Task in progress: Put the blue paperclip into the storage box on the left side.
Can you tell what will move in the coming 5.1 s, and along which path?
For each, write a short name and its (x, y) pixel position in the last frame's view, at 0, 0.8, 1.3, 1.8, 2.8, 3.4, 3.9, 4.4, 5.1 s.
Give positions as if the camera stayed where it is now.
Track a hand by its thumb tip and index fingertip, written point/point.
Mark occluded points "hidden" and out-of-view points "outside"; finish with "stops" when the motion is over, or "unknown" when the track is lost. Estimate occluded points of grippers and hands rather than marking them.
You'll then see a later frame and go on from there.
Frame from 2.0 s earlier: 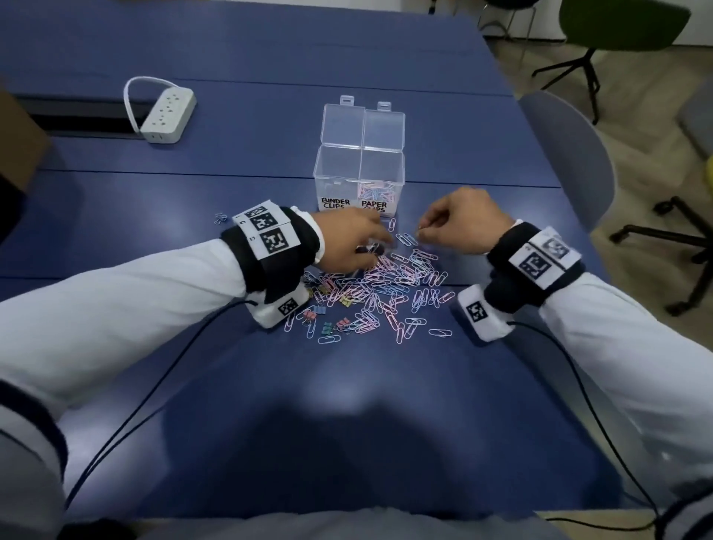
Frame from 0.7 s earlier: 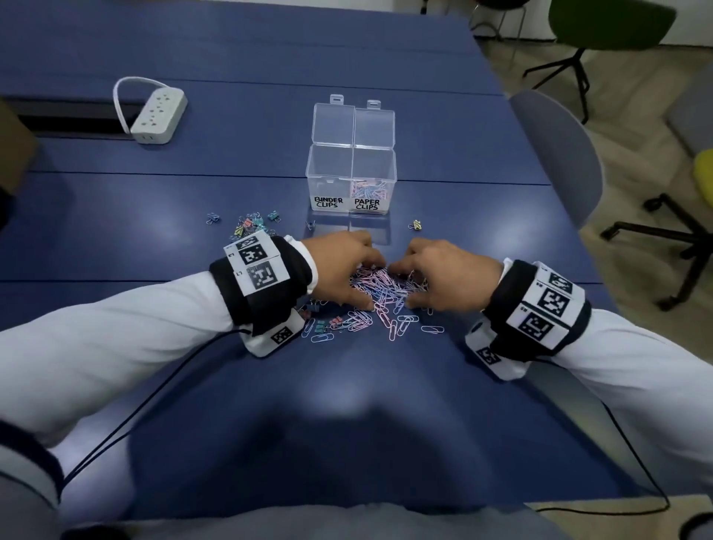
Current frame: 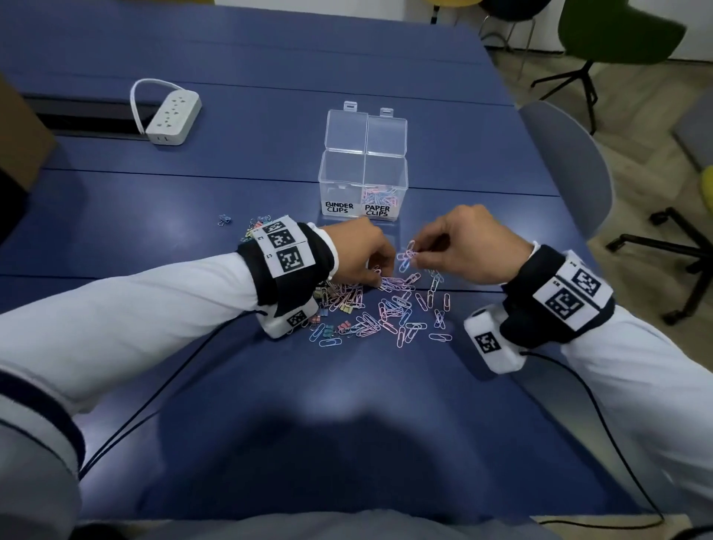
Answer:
pile of colored paperclips: (390, 308) (390, 308) (390, 308) (390, 308) (391, 309) (373, 301) (366, 319) (370, 312) (370, 312)
bunch of pink and blue paperclips: (407, 257) (398, 146) hidden hidden hidden hidden hidden hidden hidden
yellow binder clip: hidden hidden hidden hidden hidden hidden hidden (290, 298) (318, 277)
left hand: (383, 278)/(385, 271) (389, 165)/(384, 159) (390, 165)/(387, 156) (367, 294)/(373, 269) (376, 298)/(383, 276) (322, 292)/(332, 279) (313, 305)/(312, 293) (289, 305)/(297, 291) (317, 275)/(311, 257)
right hand: (411, 260)/(411, 255) (402, 159)/(399, 157) (436, 249)/(436, 240) (506, 196)/(500, 188) (436, 304)/(398, 297) (415, 311)/(403, 302) (342, 302)/(315, 272) (329, 290)/(322, 276) (326, 275)/(325, 274)

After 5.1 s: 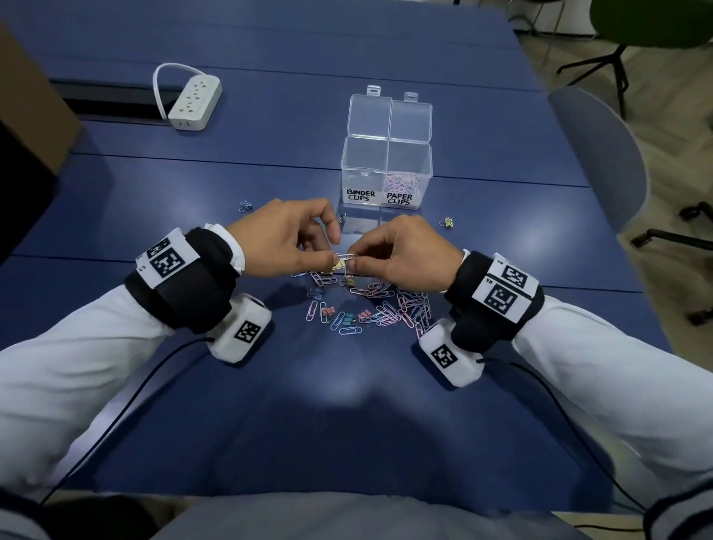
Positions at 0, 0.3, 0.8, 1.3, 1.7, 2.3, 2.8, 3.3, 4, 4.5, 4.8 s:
pile of colored paperclips: (397, 307) (397, 307) (397, 307) (397, 307) (406, 293) (404, 289) (404, 289) (404, 289) (404, 289) (404, 289) (398, 294)
yellow binder clip: (340, 265) (356, 252) hidden hidden hidden hidden hidden hidden hidden hidden hidden
left hand: (339, 263)/(334, 244) (357, 256)/(357, 223) (310, 261)/(317, 244) (355, 278)/(377, 265) (340, 279)/(356, 274) (370, 275)/(388, 266) (315, 251)/(320, 247) (347, 285)/(351, 275) (338, 283)/(363, 246) (358, 263)/(339, 253) (384, 278)/(374, 256)
right hand: (347, 263)/(347, 263) (364, 244)/(362, 253) (421, 262)/(430, 268) (426, 272)/(428, 265) (399, 289)/(383, 268) (453, 283)/(443, 266) (420, 298)/(403, 262) (414, 291)/(404, 261) (413, 292)/(403, 257) (420, 290)/(405, 259) (414, 279)/(392, 267)

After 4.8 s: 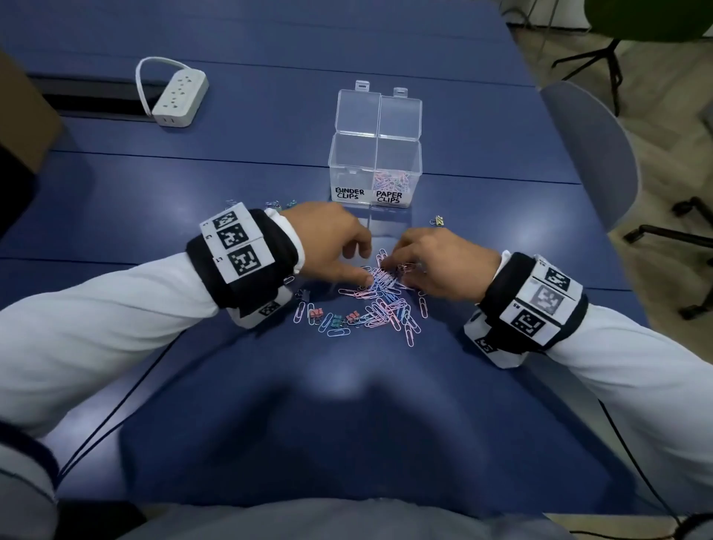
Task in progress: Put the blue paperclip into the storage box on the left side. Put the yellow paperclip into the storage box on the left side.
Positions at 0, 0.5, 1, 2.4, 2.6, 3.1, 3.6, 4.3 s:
pile of colored paperclips: (387, 296) (395, 291) (390, 292) (390, 292) (396, 290) (389, 288) (386, 278) (394, 275)
bunch of pink paperclips: hidden hidden hidden hidden hidden hidden (395, 266) (410, 202)
left hand: (373, 279)/(364, 256) (383, 287)/(379, 263) (375, 263)/(376, 257) (362, 305)/(371, 262) (379, 317)/(384, 273) (381, 300)/(379, 273) (380, 296)/(374, 260) (374, 253)/(377, 251)
right hand: (404, 280)/(382, 267) (408, 293)/(398, 260) (413, 268)/(401, 269) (437, 288)/(422, 257) (426, 290)/(409, 260) (392, 317)/(383, 268) (401, 281)/(395, 272) (419, 202)/(419, 204)

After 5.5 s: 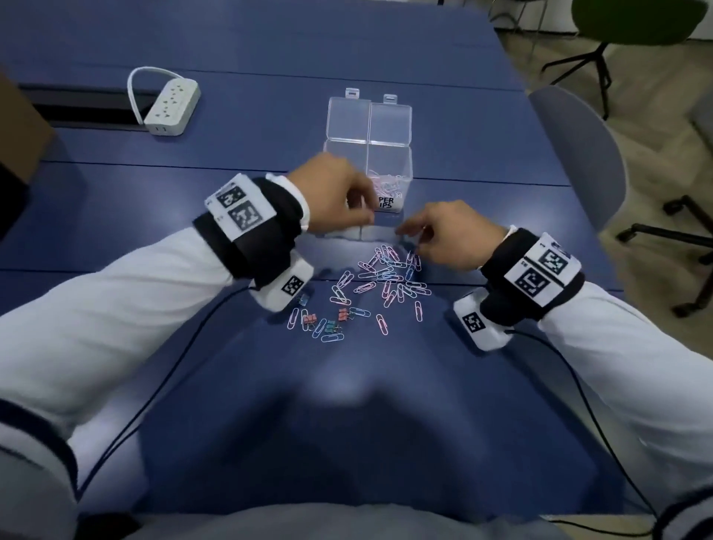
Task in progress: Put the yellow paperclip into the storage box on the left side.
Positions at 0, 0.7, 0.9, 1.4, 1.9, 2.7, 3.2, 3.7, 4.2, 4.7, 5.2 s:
pile of colored paperclips: (387, 281) (395, 288) (393, 287) (390, 289) (397, 287) (397, 287) (397, 287) (388, 291) (379, 292) (411, 295) (411, 295)
bunch of pink paperclips: hidden hidden hidden (399, 277) (412, 205) hidden hidden hidden hidden hidden hidden
bunch of pink paperclips: hidden hidden hidden hidden hidden hidden hidden hidden (389, 284) (407, 254) (383, 161)
left hand: (372, 211)/(374, 204) (384, 302)/(387, 267) (379, 332)/(380, 269) (388, 305)/(384, 273) (381, 270)/(382, 269) (378, 207)/(376, 211) (380, 158)/(385, 156) (367, 299)/(370, 272) (377, 306)/(377, 278) (377, 272)/(378, 275) (369, 218)/(367, 217)
right hand: (418, 245)/(397, 231) (431, 292)/(396, 272) (415, 315)/(396, 268) (411, 280)/(395, 272) (411, 212)/(408, 206) (420, 146)/(413, 131) (419, 242)/(410, 229) (391, 311)/(392, 287) (404, 291)/(393, 285) (412, 254)/(408, 250) (390, 155)/(385, 153)

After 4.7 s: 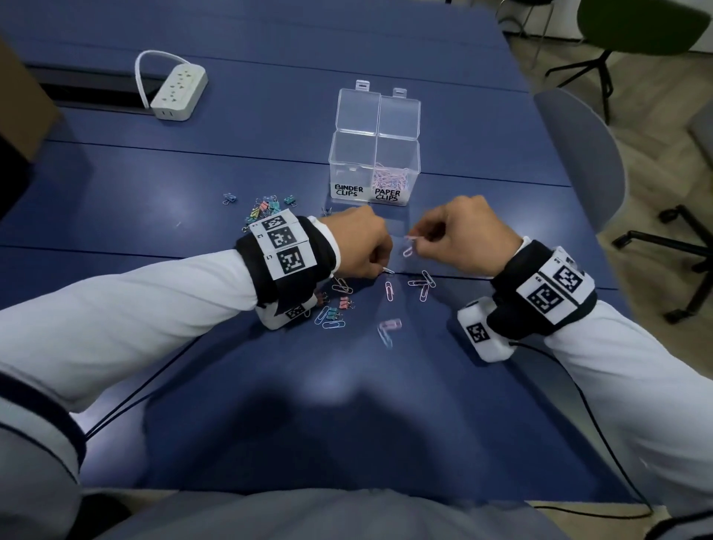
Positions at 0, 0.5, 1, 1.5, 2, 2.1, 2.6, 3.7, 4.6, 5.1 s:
bunch of pink paperclips: (410, 245) (390, 152) hidden hidden hidden hidden hidden hidden hidden hidden
pink paperclip: hidden (406, 380) (406, 380) (406, 380) (406, 380) (406, 380) (390, 305) hidden hidden hidden
blue paperclip: hidden (411, 458) (411, 458) (409, 459) (408, 318) (409, 298) hidden hidden hidden hidden
left hand: (379, 262)/(381, 265) (374, 207)/(373, 207) (407, 143)/(406, 146) (379, 268)/(380, 255) (357, 286)/(361, 272) (352, 289)/(358, 275) (326, 287)/(333, 275) (275, 286)/(286, 282) (347, 313)/(346, 304) (284, 259)/(284, 245)
right hand: (415, 244)/(412, 242) (397, 147)/(391, 145) (436, 194)/(429, 191) (424, 469)/(425, 397) (410, 324)/(418, 302) (411, 302)/(419, 287) (393, 302)/(396, 269) (304, 246)/(303, 236) (404, 283)/(400, 265) (442, 229)/(432, 220)

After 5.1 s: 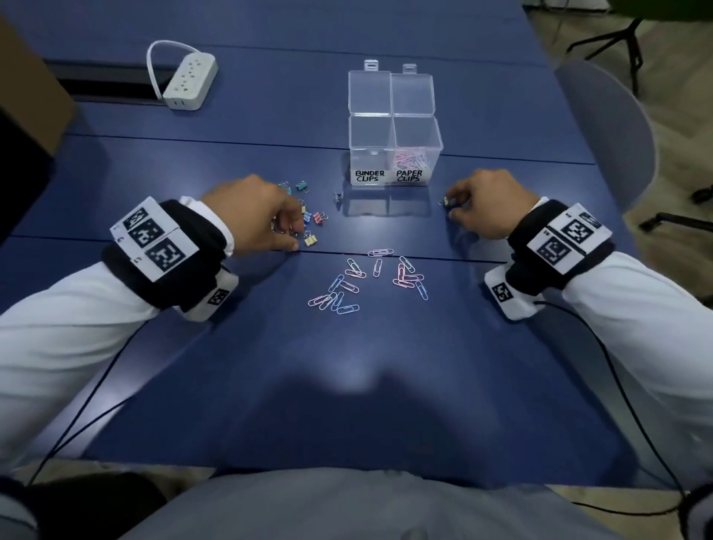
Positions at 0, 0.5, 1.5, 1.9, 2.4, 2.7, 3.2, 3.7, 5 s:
pile of colored paperclips: (399, 273) (399, 273) (387, 254) (381, 256) (371, 263) (377, 264) (397, 266) (397, 266) (392, 262)
bunch of pink and blue paperclips: hidden hidden hidden hidden hidden (386, 256) (417, 221) (416, 132) hidden
yellow binder clip: (447, 203) (338, 222) (338, 222) (338, 222) (338, 222) (338, 222) (338, 222) (338, 222) hidden
left hand: (297, 245)/(297, 230) (333, 308)/(333, 285) (375, 285)/(359, 275) (370, 292)/(361, 243) (368, 271)/(361, 238) (366, 262)/(365, 251) (372, 244)/(366, 240) (413, 123)/(399, 124) (382, 285)/(387, 242)
right hand: (458, 212)/(447, 202) (398, 231)/(369, 209) (408, 268)/(406, 256) (387, 281)/(390, 241) (383, 269)/(376, 252) (392, 256)/(383, 250) (413, 227)/(411, 227) (419, 134)/(421, 131) (408, 267)/(397, 249)

